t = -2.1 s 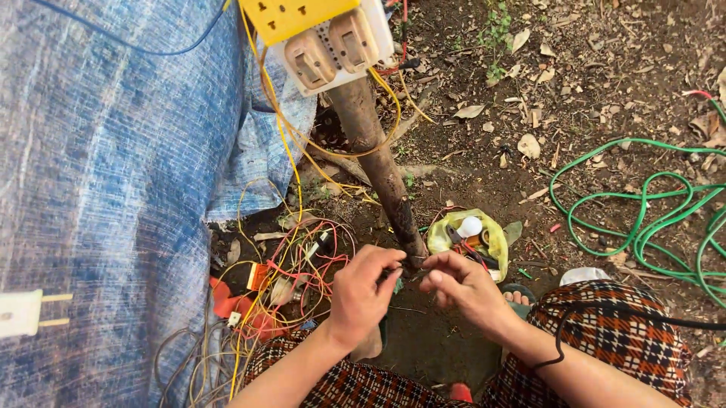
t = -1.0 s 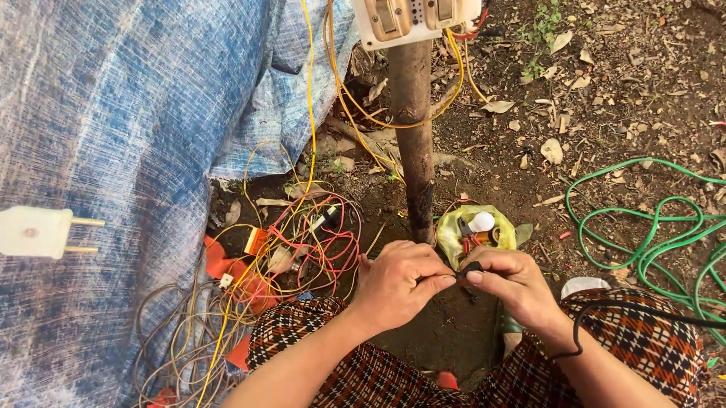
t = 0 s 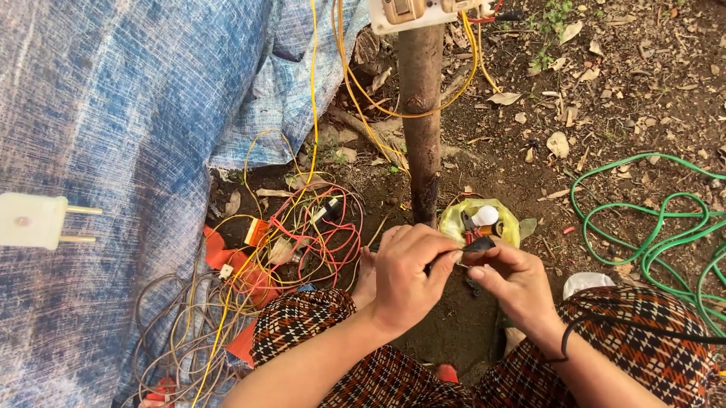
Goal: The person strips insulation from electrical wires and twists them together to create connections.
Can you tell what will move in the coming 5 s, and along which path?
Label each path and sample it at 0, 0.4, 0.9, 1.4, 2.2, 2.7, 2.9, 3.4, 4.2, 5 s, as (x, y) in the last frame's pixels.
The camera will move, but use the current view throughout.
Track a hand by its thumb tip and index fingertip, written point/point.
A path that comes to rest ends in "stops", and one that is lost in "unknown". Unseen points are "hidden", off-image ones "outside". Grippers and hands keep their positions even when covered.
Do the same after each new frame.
piece of black electrical tape: (479, 246) (486, 254) (486, 251) (502, 265) (488, 261) (487, 254) (496, 262) (485, 262) (478, 266) (482, 269)
left hand: (458, 246)/(462, 248) (468, 259)/(469, 259) (463, 250)/(468, 251) (474, 265)/(478, 253) (471, 263)/(471, 263) (471, 256)/(475, 255) (476, 266)/(485, 264) (470, 266)/(472, 263) (463, 260)/(463, 258) (469, 263)/(470, 262)
right hand: (469, 274)/(469, 265) (476, 268)/(477, 272) (478, 259)/(477, 264) (496, 277)/(498, 281) (485, 274)/(487, 270) (488, 258)/(486, 267) (497, 267)/(495, 276) (485, 272)/(480, 272) (477, 276)/(477, 267) (481, 277)/(479, 279)

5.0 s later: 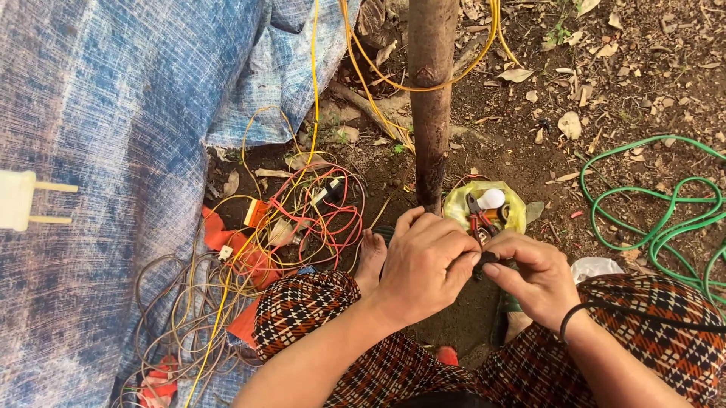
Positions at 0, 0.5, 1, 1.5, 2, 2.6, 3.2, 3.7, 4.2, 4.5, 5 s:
piece of black electrical tape: (488, 260) (483, 246) (494, 249) (497, 247) (482, 236) (487, 235) (483, 238) (483, 236) (493, 237) (493, 238) (475, 238)
left hand: (476, 254)/(476, 252) (468, 241)/(472, 246) (479, 244)/(488, 249) (479, 273)/(472, 269) (473, 262)/(470, 266) (474, 252)/(472, 242) (475, 248)/(480, 245) (470, 247)/(479, 256) (472, 265)/(479, 262) (467, 253)/(474, 248) (466, 256)/(471, 255)
right hand: (487, 267)/(484, 269) (509, 257)/(493, 247) (507, 248)/(500, 251) (516, 238)/(510, 239) (518, 222)/(498, 227) (485, 250)/(484, 252) (500, 252)/(493, 259) (494, 245)/(491, 254) (505, 236)/(500, 243) (496, 245)/(484, 242) (489, 251)/(481, 251)

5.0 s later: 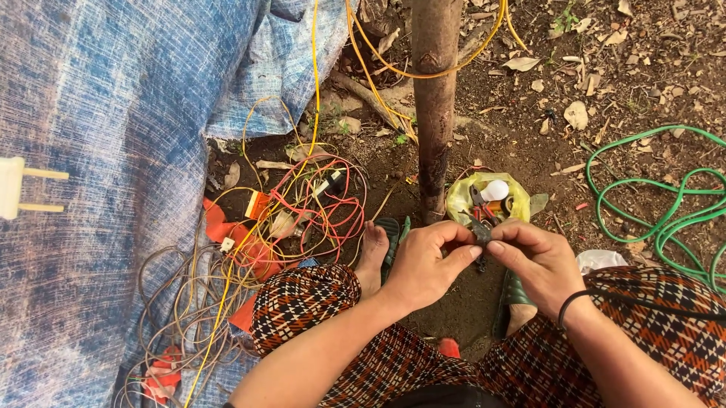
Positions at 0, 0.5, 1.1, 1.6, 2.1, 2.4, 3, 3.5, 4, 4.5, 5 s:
piece of black electrical tape: (481, 232) (484, 246) (478, 237) (481, 241) (480, 243) (495, 230) (495, 231) (505, 226) (488, 230) (516, 230) (511, 268)
left hand: (472, 250)/(476, 249) (476, 260)/(480, 259) (469, 245)/(474, 244) (474, 253)/(478, 256) (471, 255)/(476, 256) (468, 245)/(474, 250) (478, 253)/(484, 257) (488, 260)/(486, 257) (477, 261)/(475, 254) (484, 275)/(476, 276) (486, 287)/(467, 302)
right hand: (494, 246)/(487, 246) (493, 252)/(489, 264) (484, 251)/(479, 256) (486, 257)/(488, 264) (499, 255)/(487, 252) (491, 251)/(497, 252) (501, 242)/(508, 246) (504, 247)/(512, 242) (492, 263)/(492, 237) (510, 237)/(508, 228) (654, 153)/(647, 163)

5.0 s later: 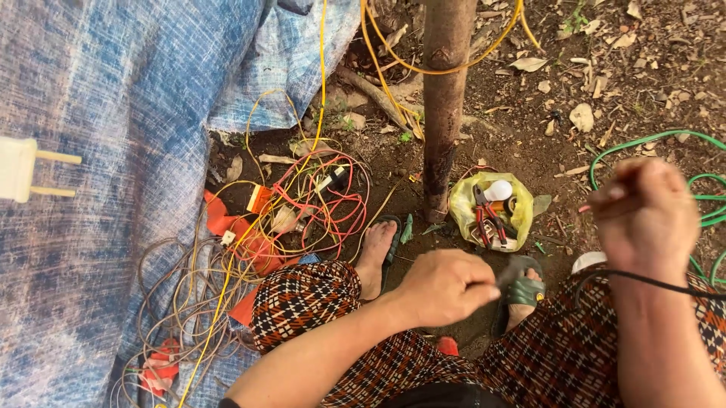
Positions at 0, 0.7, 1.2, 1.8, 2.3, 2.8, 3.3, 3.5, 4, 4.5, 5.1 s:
piece of black electrical tape: (516, 270) (498, 218) (517, 185) (543, 186) (509, 204) (547, 204) (500, 230) (494, 228) (494, 215) (497, 210) (497, 205)
left hand: (491, 288)/(472, 302) (476, 242)/(473, 248) (501, 215)/(493, 229) (477, 334)/(470, 334) (491, 225)/(495, 223) (478, 240)/(488, 243) (497, 223)/(500, 220) (489, 216)/(491, 218) (576, 386)/(605, 383) (615, 369)/(652, 363) (380, 139)/(382, 120)
right hand: (659, 160)/(652, 169) (484, 234)/(483, 242) (499, 191)/(497, 197) (530, 194)/(534, 198) (495, 223)/(498, 223) (528, 210)/(515, 206) (489, 245)/(479, 246) (489, 243)/(477, 241) (502, 228)/(494, 229) (500, 220)/(493, 223) (504, 217)/(497, 216)

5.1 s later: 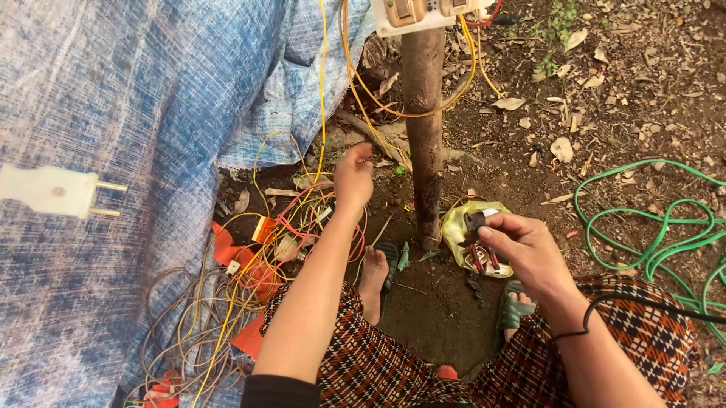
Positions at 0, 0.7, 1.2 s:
piece of black electrical tape: (475, 222) (483, 218) (439, 197)
orange-yellow electrical wire: (363, 111) (331, 129) (337, 126)
left hand: (368, 164)/(370, 147) (367, 160)/(368, 160) (371, 168)/(373, 163)
right hand: (482, 233)/(477, 232) (492, 221)/(491, 217) (439, 195)/(438, 188)

